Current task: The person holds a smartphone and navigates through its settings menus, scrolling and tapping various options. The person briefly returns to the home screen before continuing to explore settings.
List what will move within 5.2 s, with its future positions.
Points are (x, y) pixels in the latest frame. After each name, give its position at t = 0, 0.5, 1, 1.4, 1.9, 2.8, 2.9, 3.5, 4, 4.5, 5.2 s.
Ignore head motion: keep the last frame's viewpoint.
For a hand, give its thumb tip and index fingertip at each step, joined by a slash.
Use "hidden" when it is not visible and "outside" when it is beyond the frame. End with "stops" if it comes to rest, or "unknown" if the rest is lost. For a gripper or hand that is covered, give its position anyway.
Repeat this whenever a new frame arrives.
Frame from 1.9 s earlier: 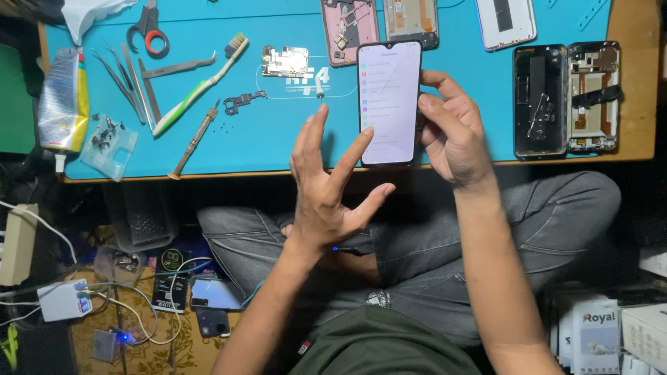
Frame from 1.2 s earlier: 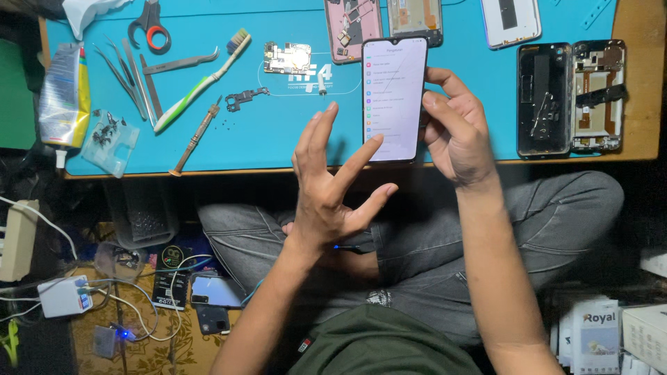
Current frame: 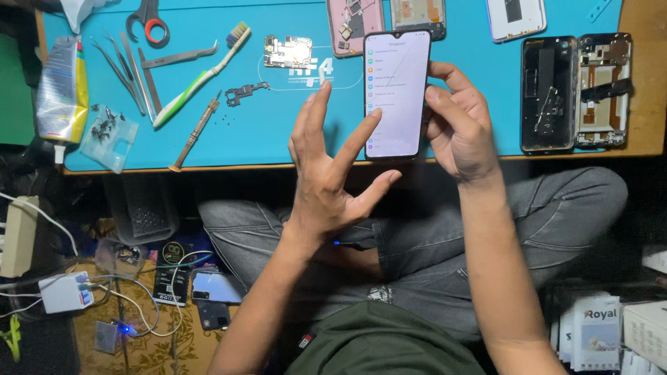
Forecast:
left hand: (398, 170)/(378, 116) (400, 172)/(387, 125) (400, 164)/(366, 104) (392, 161)/(358, 110) (390, 159)/(356, 112) (389, 160)/(356, 111) (389, 159)/(356, 112) (389, 162)/(352, 112) (411, 198)/(405, 156) stops

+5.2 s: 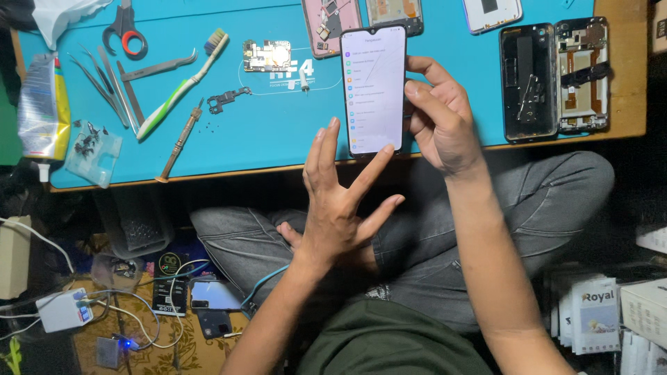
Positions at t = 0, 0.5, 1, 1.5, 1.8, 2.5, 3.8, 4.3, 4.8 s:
black smartphone with lit screen: (374, 91) (374, 90) (376, 90) (375, 91) (376, 90) (376, 92) (378, 192) (377, 201) (374, 204)
left hand: (400, 193)/(390, 150) (396, 190)/(378, 148) (375, 187)/(352, 149) (386, 186)/(364, 145) (392, 181)/(376, 141) (375, 176)/(340, 134) (383, 239)/(348, 179) (365, 240)/(345, 187) (349, 232)/(343, 188)
right hand: (410, 86)/(401, 66) (411, 85)/(404, 65) (410, 84)/(403, 66) (409, 85)/(401, 64) (410, 85)/(403, 64) (411, 84)/(403, 66) (414, 191)/(403, 166) (418, 203)/(405, 175) (418, 206)/(402, 176)

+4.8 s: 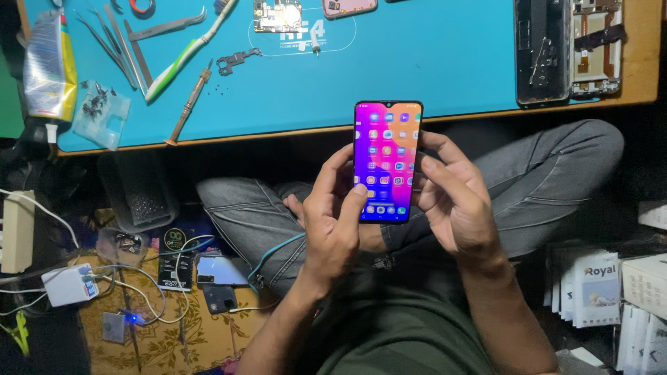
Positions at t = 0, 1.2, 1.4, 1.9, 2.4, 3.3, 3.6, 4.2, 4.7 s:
black smartphone with lit screen: (387, 161) (410, 142) (409, 127) (385, 47) (377, 43) (375, 50) stops
left hand: (362, 187)/(356, 145) (398, 217)/(404, 180) (381, 191)/(361, 140) (349, 57)/(359, 30) (360, 71)/(360, 39) (357, 63)/(358, 51) (361, 72)/(359, 45) (361, 73)/(358, 43) (356, 64)/(358, 50)
right hand: (431, 163)/(414, 136) (445, 145)/(440, 121) (444, 131)/(439, 104) (420, 45)/(416, 22) (412, 39)/(405, 19) (409, 44)/(401, 26) stops

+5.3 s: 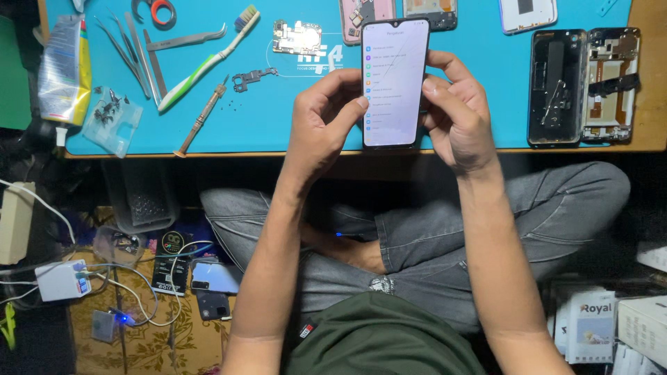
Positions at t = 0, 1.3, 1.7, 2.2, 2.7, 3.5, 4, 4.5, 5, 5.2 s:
left hand: (367, 98)/(376, 81) (371, 102)/(374, 81) (371, 103)/(374, 82) (369, 100)/(376, 82) (382, 116)/(370, 49) (377, 103)/(374, 56) (375, 102)/(377, 81) (370, 94)/(377, 86) (374, 105)/(375, 84) (370, 99)/(378, 83)
right hand: (427, 81)/(421, 62) (427, 81)/(421, 61) (427, 81)/(421, 61) (427, 81)/(421, 62) (431, 78)/(425, 56) (435, 75)/(429, 50) (431, 79)/(423, 58) stops

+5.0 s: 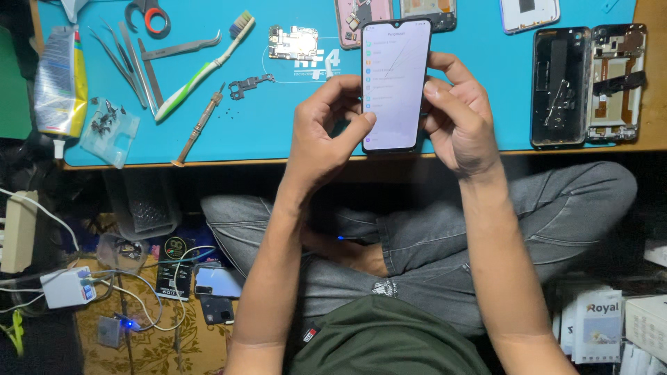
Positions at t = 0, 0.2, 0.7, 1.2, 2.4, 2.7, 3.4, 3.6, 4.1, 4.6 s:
left hand: (372, 112)/(373, 91) (368, 106)/(375, 90) (368, 99)/(375, 94) (368, 108)/(375, 89) (354, 92)/(367, 93) (362, 90)/(362, 107) (358, 93)/(368, 82) (359, 93)/(369, 81) (391, 169)/(379, 130) (386, 182)/(375, 143)
right hand: (429, 84)/(423, 63) (428, 84)/(422, 64) (428, 86)/(422, 66) (429, 83)/(422, 62) (423, 87)/(415, 68) (420, 93)/(412, 71) (428, 85)/(421, 62) stops

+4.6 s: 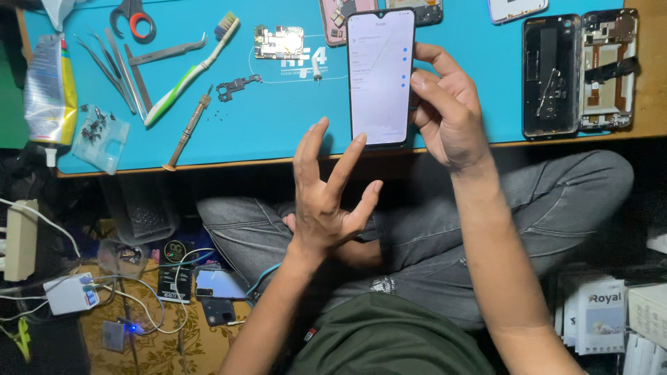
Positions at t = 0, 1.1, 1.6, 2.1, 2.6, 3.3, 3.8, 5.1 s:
left hand: (376, 179)/(362, 140) (389, 175)/(345, 127) (389, 175)/(345, 127) (388, 161)/(346, 111) (401, 118)/(364, 58) (389, 158)/(338, 115) (385, 158)/(344, 118) (376, 143)/(328, 86)

